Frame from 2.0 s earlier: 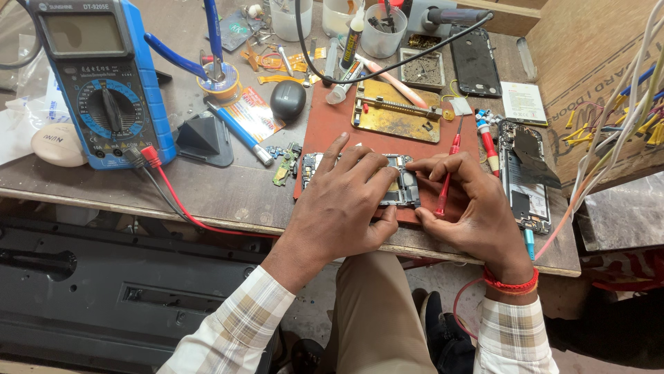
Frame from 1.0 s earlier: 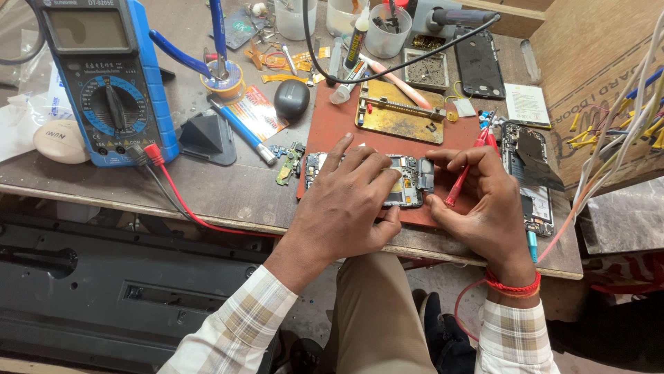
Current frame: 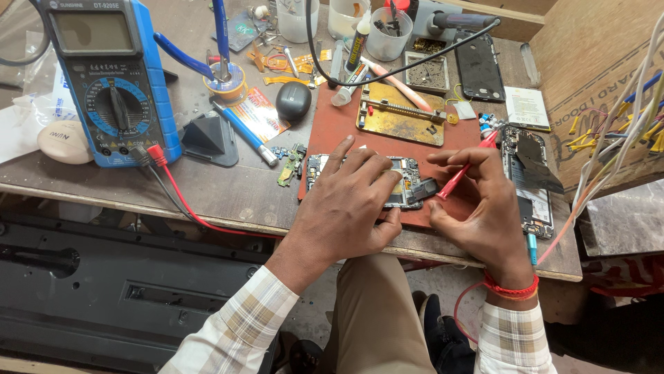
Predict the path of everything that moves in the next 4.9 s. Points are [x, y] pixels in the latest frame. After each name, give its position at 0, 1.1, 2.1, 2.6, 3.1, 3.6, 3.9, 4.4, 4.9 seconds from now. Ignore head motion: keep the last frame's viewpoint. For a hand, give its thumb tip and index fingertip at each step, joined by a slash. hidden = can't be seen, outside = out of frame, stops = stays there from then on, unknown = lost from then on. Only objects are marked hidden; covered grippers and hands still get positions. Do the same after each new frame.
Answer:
slim all-red precision screwdriver: [466, 167] [461, 183] [478, 185] [480, 186] [479, 184] [481, 180] [478, 191] [484, 190] [468, 190]
left hand: [393, 209]/[395, 174] [396, 200]/[402, 172] [393, 187]/[388, 177] [396, 190]/[390, 176] [398, 190]/[391, 177] [398, 192]/[393, 175] [395, 192]/[391, 177] [392, 192]/[392, 169] [388, 193]/[392, 169]
right hand: [428, 202]/[451, 164] [431, 200]/[446, 185] [443, 191]/[462, 178] [443, 191]/[466, 179] [443, 189]/[465, 176] [441, 190]/[466, 174] [441, 194]/[462, 186] [438, 195]/[466, 187] [420, 207]/[449, 194]

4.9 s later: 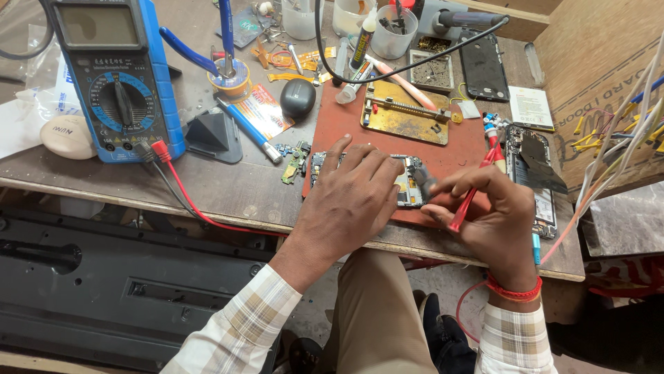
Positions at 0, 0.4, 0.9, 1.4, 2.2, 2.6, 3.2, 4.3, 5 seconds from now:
slim all-red precision screwdriver: [474, 189] [477, 179] [468, 174] [459, 178] [456, 179] [457, 178] [477, 161] [460, 152] [459, 148]
small black and silver phone speaker module: [424, 182] [428, 182] [429, 184] [420, 188] [417, 188] [416, 187] [440, 176] stops
left hand: [393, 191]/[398, 167] [393, 191]/[397, 166] [392, 190]/[399, 160] [392, 191]/[398, 161] [392, 191]/[399, 160] [392, 192]/[398, 159] [399, 207]/[399, 167] stops
right hand: [425, 205]/[455, 192] [439, 195]/[464, 177] [431, 203]/[454, 173] [424, 208]/[446, 175] [421, 207]/[443, 177] [420, 208]/[447, 176] [454, 169]/[483, 150] [456, 142]/[483, 114] [458, 140]/[489, 123]

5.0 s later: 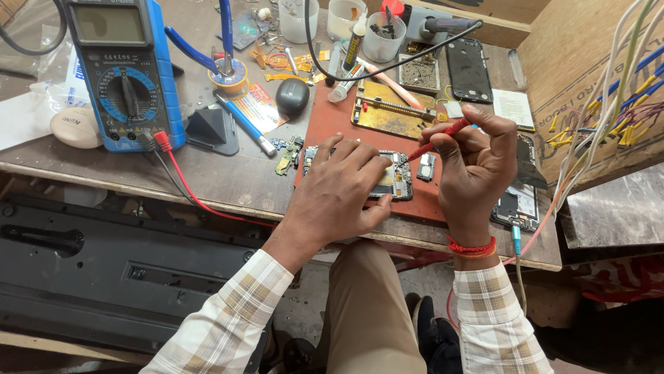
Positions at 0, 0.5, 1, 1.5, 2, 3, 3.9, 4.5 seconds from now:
slim all-red precision screwdriver: [438, 140] [433, 142] [426, 136] [428, 135] [428, 138] [428, 136] [438, 136] [414, 138]
right hand: [437, 132]/[465, 116] [432, 134]/[459, 113] [414, 139]/[442, 108] [407, 144]/[444, 101] [412, 145]/[441, 107] [412, 143]/[443, 98] [419, 141]/[458, 117] [417, 137]/[424, 109]

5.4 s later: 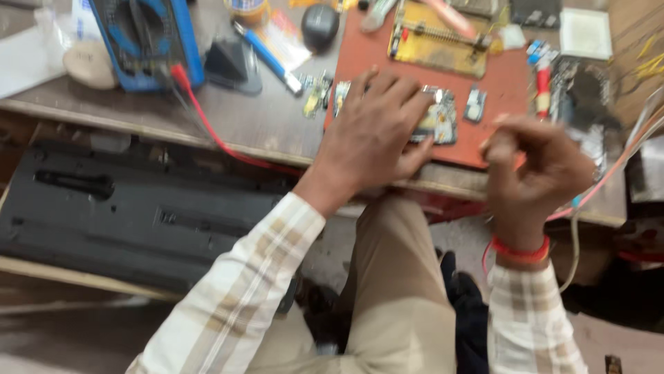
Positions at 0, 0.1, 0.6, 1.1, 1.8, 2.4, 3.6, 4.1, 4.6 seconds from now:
slim all-red precision screwdriver: [335, 246] [324, 261] stops
red and cream screwdriver with white cap: [543, 86] [543, 86] [543, 86] [543, 86] [543, 86] [543, 86] [543, 86] [537, 87] [538, 101]
left hand: [429, 139]/[425, 102] [428, 138]/[427, 100] [428, 140]/[425, 100] [429, 141]/[426, 99] [429, 140]/[426, 103] [440, 127]/[440, 91] [435, 143]/[440, 88] [433, 143]/[433, 90] [430, 142]/[431, 87]
right hand: [499, 129]/[494, 131] [518, 126]/[514, 123] [503, 128]/[500, 130] [482, 128]/[480, 132] [466, 129]/[468, 126] [466, 139]/[467, 129] [553, 64]/[575, 47] [530, 73]/[545, 45] [529, 78]/[546, 59]

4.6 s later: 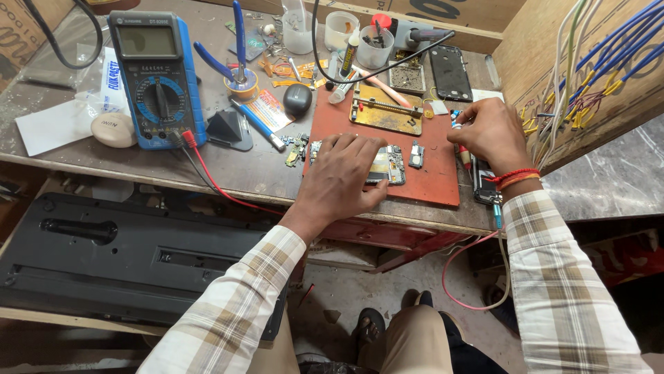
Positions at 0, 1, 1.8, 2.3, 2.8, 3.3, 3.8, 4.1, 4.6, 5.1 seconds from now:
red and cream screwdriver with white cap: [464, 152] [433, 121] [431, 123] [425, 124] [421, 122] [424, 123] [421, 124] [421, 123] [427, 126] [448, 122]
left hand: [383, 181]/[380, 142] [383, 181]/[378, 160] [383, 183]/[382, 161] [382, 183]/[383, 160] [382, 184]/[381, 156] [384, 181]/[380, 154] [381, 155]/[380, 148] [387, 159]/[385, 147] [390, 163]/[390, 156] [390, 159]/[388, 153]
right hand: [452, 136]/[463, 122] [423, 121]/[453, 108] [419, 125]/[449, 111] [410, 129]/[444, 112] [405, 131]/[437, 107] [405, 132]/[440, 108] [403, 137]/[439, 112] [407, 135]/[440, 110] [415, 135]/[445, 109] [439, 133]/[473, 114]

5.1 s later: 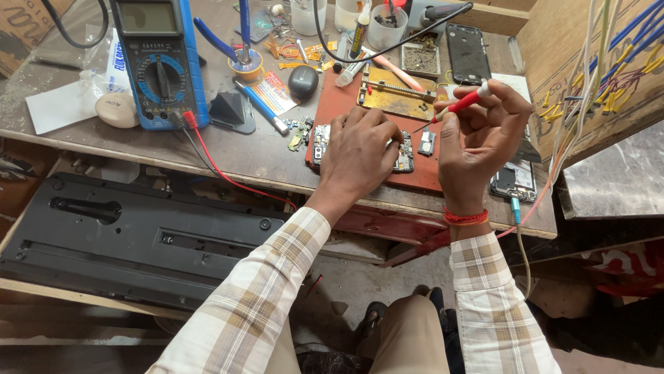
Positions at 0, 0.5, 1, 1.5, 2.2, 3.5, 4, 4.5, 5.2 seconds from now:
red and cream screwdriver with white cap: [461, 104] [458, 102] [451, 101] [441, 102] [428, 105] [438, 101] stops
left hand: [397, 144]/[395, 138] [387, 136]/[394, 125] [387, 145]/[389, 144] stops
right hand: [450, 115]/[487, 93] [448, 112]/[485, 87] [439, 111]/[476, 85] [430, 114]/[463, 86] [412, 120]/[444, 91] [417, 112]/[456, 82] stops

